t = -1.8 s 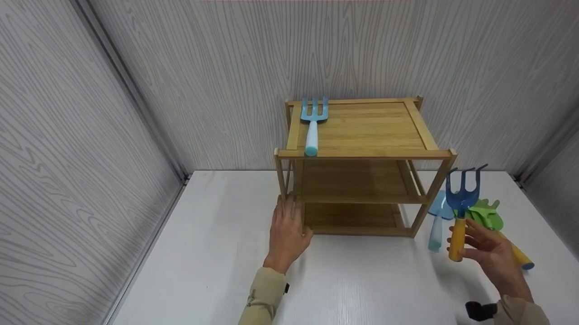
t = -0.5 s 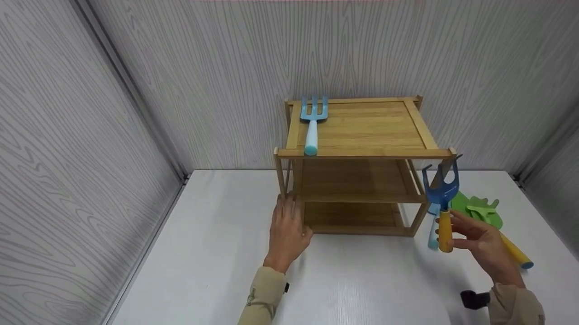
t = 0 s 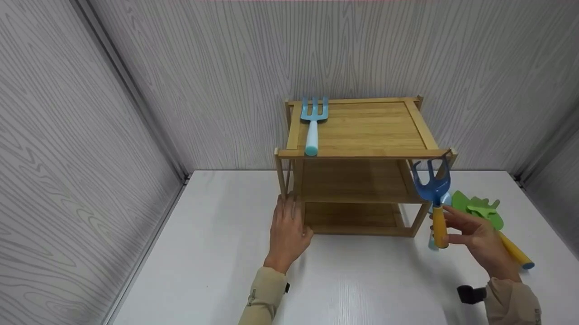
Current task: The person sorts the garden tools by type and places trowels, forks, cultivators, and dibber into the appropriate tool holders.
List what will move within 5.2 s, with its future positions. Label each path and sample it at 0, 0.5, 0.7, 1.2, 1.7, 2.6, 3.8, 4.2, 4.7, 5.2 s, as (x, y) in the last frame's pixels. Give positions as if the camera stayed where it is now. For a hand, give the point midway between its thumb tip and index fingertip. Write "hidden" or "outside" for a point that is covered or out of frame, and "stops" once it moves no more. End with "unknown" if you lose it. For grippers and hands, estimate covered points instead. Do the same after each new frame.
dark blue cultivator with yellow handle: (437, 206) (431, 201) (427, 200) (420, 194) (411, 188) (394, 167) (378, 137) (372, 131) (360, 121) (353, 119)
right hand: (434, 215) (429, 210) (427, 209) (421, 206) (412, 202) (395, 183) (382, 144) (375, 135) (360, 126) (354, 124)

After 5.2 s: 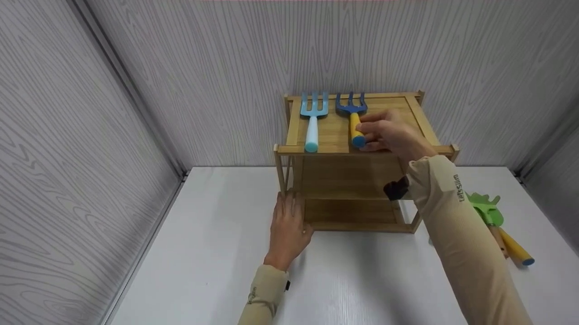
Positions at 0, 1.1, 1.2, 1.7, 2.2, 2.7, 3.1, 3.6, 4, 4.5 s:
right hand: (354, 120) (386, 126) (389, 127) (399, 151) (412, 176) (425, 189) (432, 192) (444, 197) (454, 200) (473, 204)

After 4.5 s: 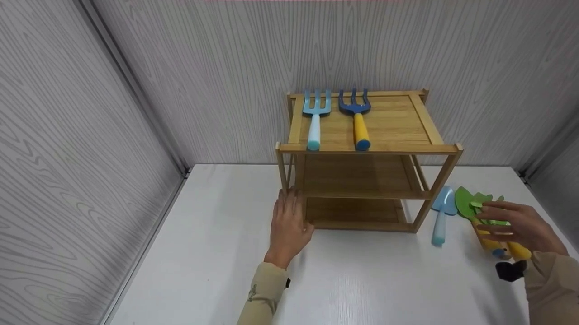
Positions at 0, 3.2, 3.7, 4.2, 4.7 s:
right hand: (476, 204) (494, 232) (486, 233) (490, 231) (493, 227)

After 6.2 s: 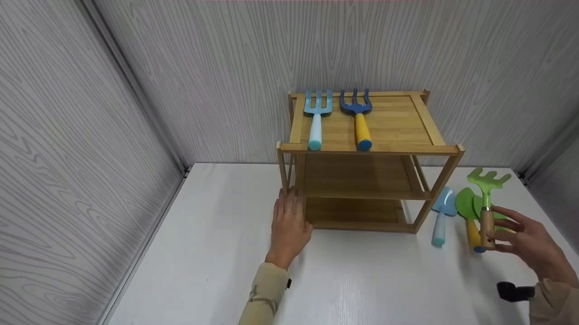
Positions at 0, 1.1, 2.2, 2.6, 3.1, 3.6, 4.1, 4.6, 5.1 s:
green hand rake with wooden handle: (487, 207) (483, 206) (462, 208) (454, 208) (447, 206) (440, 200) (441, 197) (434, 185) (430, 176)
right hand: (483, 215) (477, 213) (459, 214) (452, 214) (446, 212) (439, 206) (440, 202) (433, 192) (428, 184)

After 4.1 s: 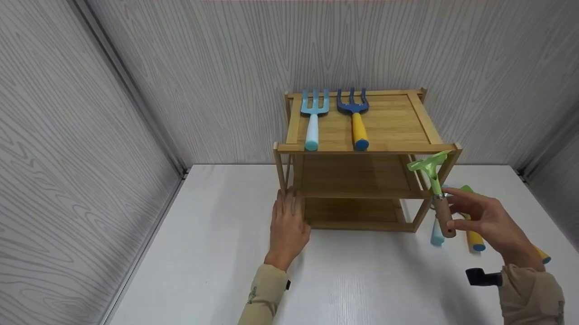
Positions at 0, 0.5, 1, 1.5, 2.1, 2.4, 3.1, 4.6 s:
green hand rake with wooden handle: (439, 196) (432, 184) (428, 175) (423, 166) (418, 153) (416, 147) (413, 133) (399, 109)
right hand: (438, 201) (431, 190) (426, 183) (422, 175) (419, 161) (417, 156) (420, 139) (403, 110)

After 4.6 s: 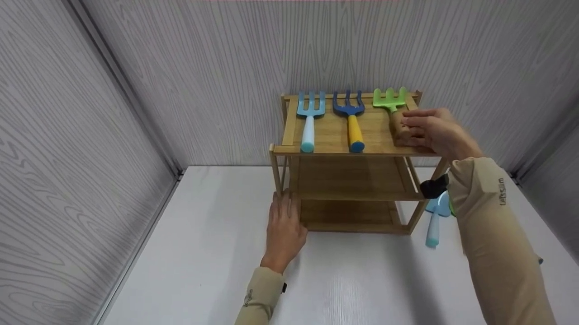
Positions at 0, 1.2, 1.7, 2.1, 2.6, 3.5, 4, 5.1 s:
right hand: (399, 113) (398, 121) (413, 123) (426, 129) (436, 138) (442, 154) (446, 163) (447, 182)

